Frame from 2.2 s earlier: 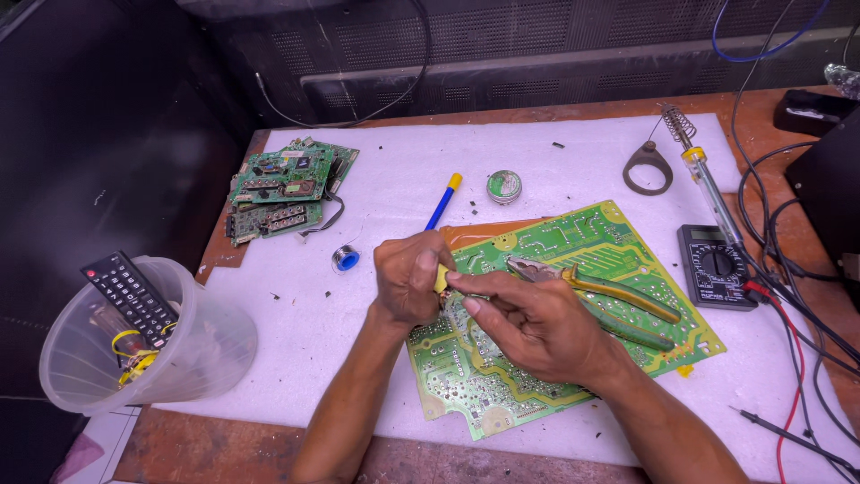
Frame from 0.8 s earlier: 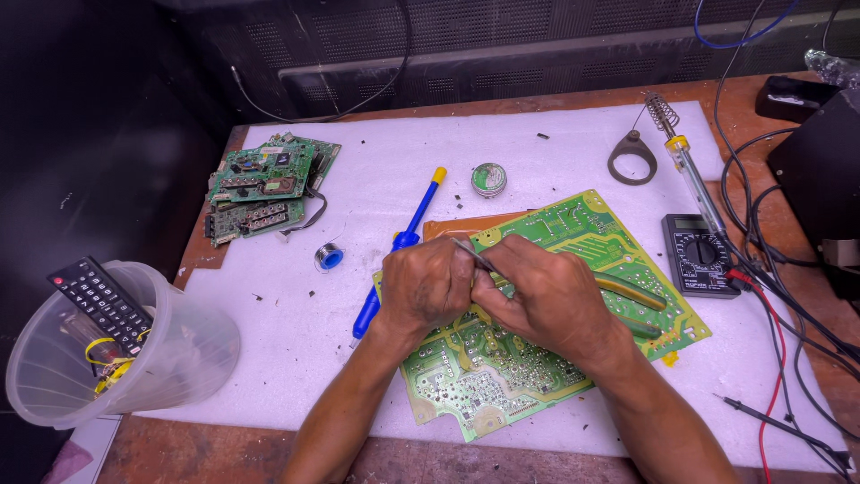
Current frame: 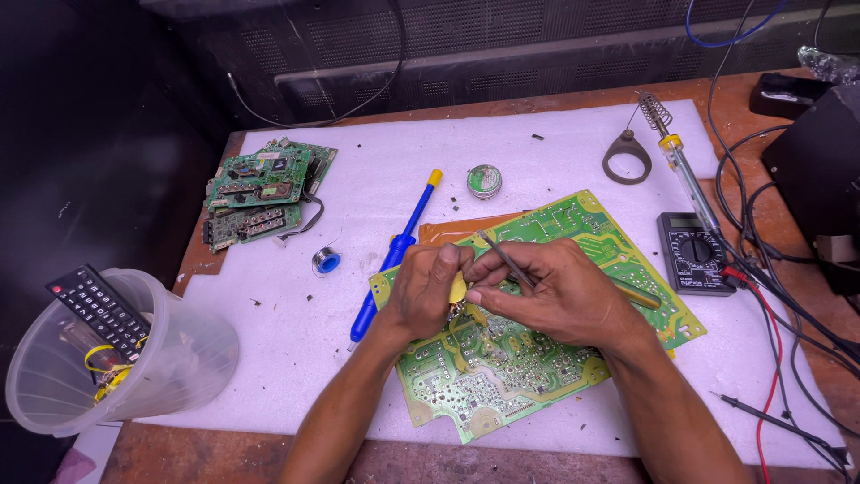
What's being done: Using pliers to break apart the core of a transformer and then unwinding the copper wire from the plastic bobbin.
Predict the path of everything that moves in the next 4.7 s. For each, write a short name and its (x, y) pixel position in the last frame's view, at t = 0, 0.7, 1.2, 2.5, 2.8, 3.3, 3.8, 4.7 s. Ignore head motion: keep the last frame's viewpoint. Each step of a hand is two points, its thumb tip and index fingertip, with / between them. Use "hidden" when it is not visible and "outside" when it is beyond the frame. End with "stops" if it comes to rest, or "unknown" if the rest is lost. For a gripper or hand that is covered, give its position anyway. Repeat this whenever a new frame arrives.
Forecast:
small yellow transformer: (457, 292) (449, 276) (451, 265) (468, 248) (463, 239) (470, 257) (482, 251) (453, 231)
screwdriver with yellow and black handle: (525, 284) hidden hidden (540, 266) (533, 265) (509, 265) (500, 247) hidden
left hand: (445, 245)/(458, 291) (449, 223)/(453, 289) (428, 222)/(462, 285) (462, 261)/(453, 226) (473, 267)/(450, 220) (480, 273)/(468, 242) (485, 272)/(480, 235) (464, 246)/(442, 215)
right hand: (475, 295)/(470, 279) (470, 281)/(459, 277) (469, 276)/(468, 273) (486, 244)/(472, 230) (484, 241)/(474, 224) (485, 249)/(486, 238) (491, 247)/(496, 243) (506, 240)/(474, 206)

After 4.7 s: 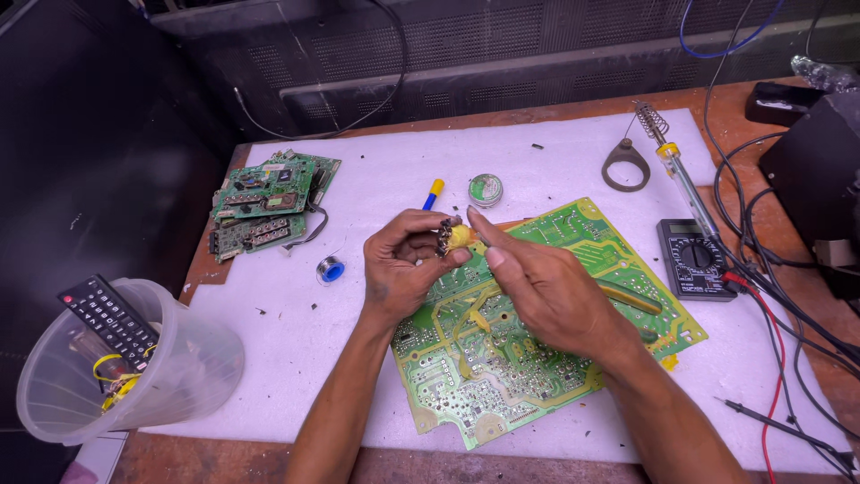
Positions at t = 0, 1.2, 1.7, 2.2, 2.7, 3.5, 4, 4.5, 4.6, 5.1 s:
small yellow transformer: (456, 238) (437, 230) (443, 230) (450, 236) (448, 234) (445, 229) (449, 228) (421, 229) (403, 229) (397, 261)
screwdriver with yellow and black handle: hidden (480, 266) (482, 258) (489, 266) (486, 266) (514, 288) (475, 256) (479, 283) (479, 290) (468, 296)
left hand: (466, 253)/(445, 223) (422, 223)/(436, 193) (428, 228)/(443, 191) (435, 229)/(451, 199) (436, 232)/(450, 198) (438, 232)/(447, 200) (446, 237)/(450, 203) (410, 238)/(413, 208) (391, 236)/(395, 207) (374, 239)/(404, 261)
right hand: (508, 246)/(476, 213) (483, 266)/(463, 223) (486, 263)/(477, 245) (486, 268)/(480, 263) (486, 270)/(474, 266) (481, 262)/(471, 254) (473, 257)/(473, 247) (465, 292)/(455, 248) (459, 311)/(432, 270) (469, 307)/(492, 328)

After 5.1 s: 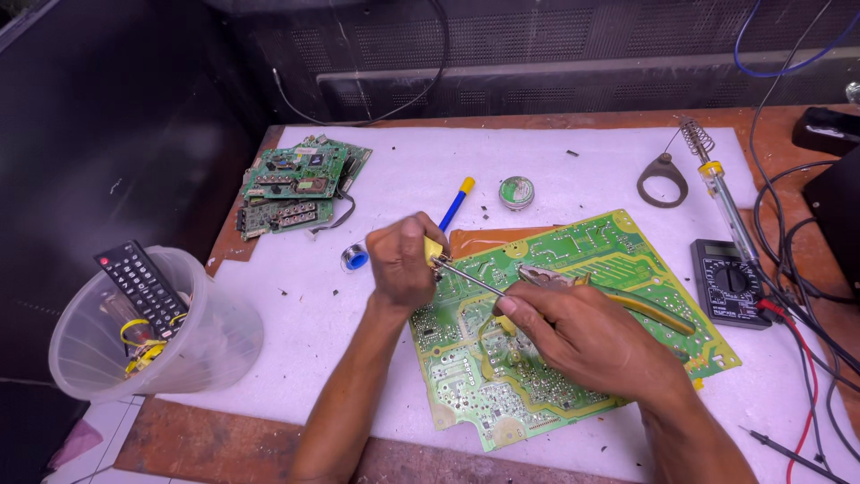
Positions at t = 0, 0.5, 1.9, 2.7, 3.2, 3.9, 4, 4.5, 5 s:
small yellow transformer: (433, 253) (439, 252) (425, 241) (415, 244) (413, 245) (402, 236) (393, 242) (384, 248) (456, 255)
screwdriver with yellow and black handle: (503, 294) (513, 275) (496, 287) (476, 293) (466, 296) (478, 266) (471, 272) (451, 301) (521, 244)
left hand: (414, 228)/(439, 253) (400, 224)/(453, 249) (380, 220)/(445, 237) (373, 221)/(431, 242) (373, 221)/(426, 244) (369, 210)/(409, 227) (348, 220)/(403, 235) (360, 215)/(401, 250) (393, 230)/(477, 236)
right hand: (504, 306)/(523, 329) (522, 291)/(515, 293) (496, 298)/(515, 321) (481, 294)/(470, 334) (477, 298)/(458, 339) (500, 283)/(474, 257) (489, 284)/(469, 262) (454, 307)/(470, 342) (487, 285)/(501, 266)

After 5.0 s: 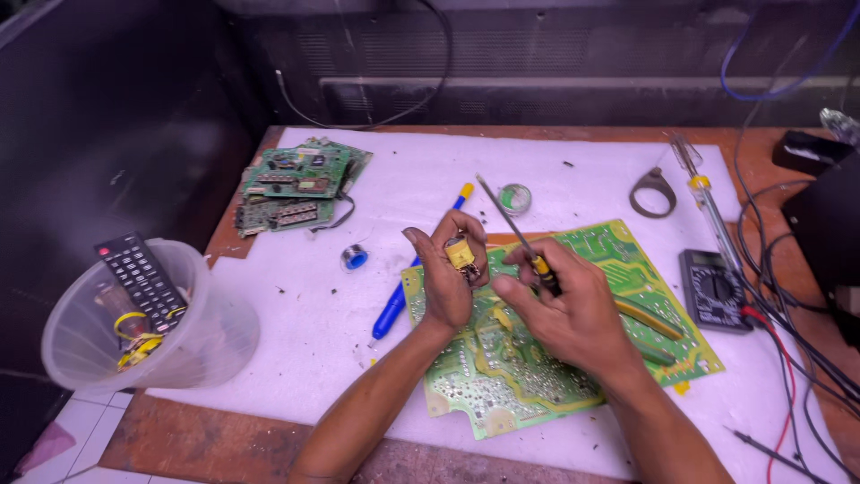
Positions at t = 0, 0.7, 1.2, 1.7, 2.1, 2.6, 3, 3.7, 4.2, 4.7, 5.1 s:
small yellow transformer: (461, 255) (499, 265) (503, 257) (505, 246) (513, 253) (515, 258) (521, 260) (518, 290) (520, 268) (527, 244) (520, 246)
screwdriver with yellow and black handle: (525, 245) (505, 278) (528, 251) (536, 248) (540, 262) (557, 251) (539, 264) (591, 270) (612, 255) (583, 261) (567, 272)
strip of yellow tape: hidden hidden hidden hidden hidden hidden hidden hidden (540, 266) (552, 248) (540, 252)
left hand: (402, 230)/(481, 238) (477, 246)/(509, 244) (514, 250)/(508, 226) (495, 238)/(496, 226) (511, 243)/(511, 231) (509, 232)/(532, 237) (516, 239)/(530, 232) (519, 287)/(520, 268) (510, 257)/(532, 243) (509, 246)/(520, 209) (533, 265)/(526, 227)
right hand: (493, 283)/(506, 266) (505, 269)/(505, 271) (524, 253)/(521, 255) (519, 258)/(515, 247) (526, 259)/(527, 251) (531, 259)/(533, 263) (529, 265)/(535, 271) (538, 280)/(554, 306) (558, 255)/(556, 279) (547, 252)/(545, 245) (545, 257)/(538, 251)

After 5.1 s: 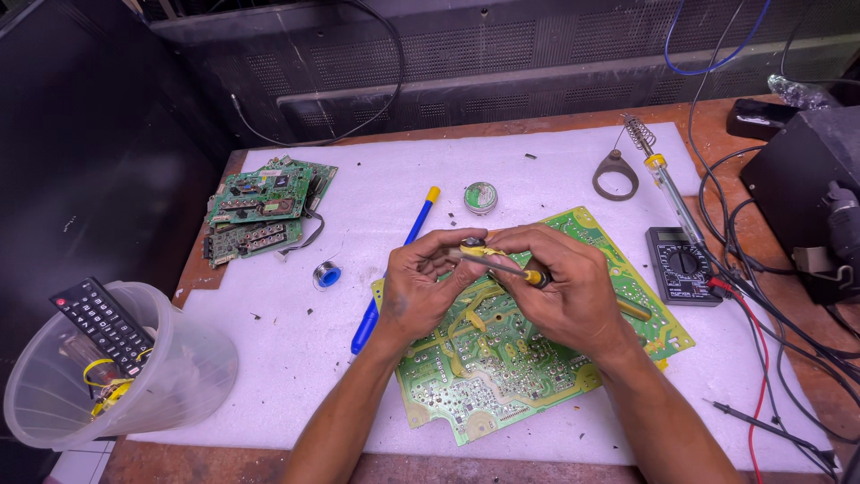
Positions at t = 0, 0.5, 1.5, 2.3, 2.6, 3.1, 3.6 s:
screwdriver with yellow and black handle: (517, 272) (572, 220) (549, 217) (548, 210) (528, 215) (524, 229) (526, 227)
strip of yellow tape: (493, 254) (499, 244) (440, 236) (514, 195) (501, 210) hidden hidden
left hand: (489, 267)/(480, 230) (453, 255)/(487, 235) (453, 244)/(477, 215) (460, 241)/(486, 230) (453, 234)/(480, 218) (468, 243)/(478, 223) (464, 246)/(480, 231)
right hand: (495, 260)/(488, 253) (523, 233)/(509, 237) (503, 259)/(514, 195) (512, 221)/(514, 198) (514, 237)/(514, 206) (487, 255)/(485, 225) (495, 255)/(495, 248)

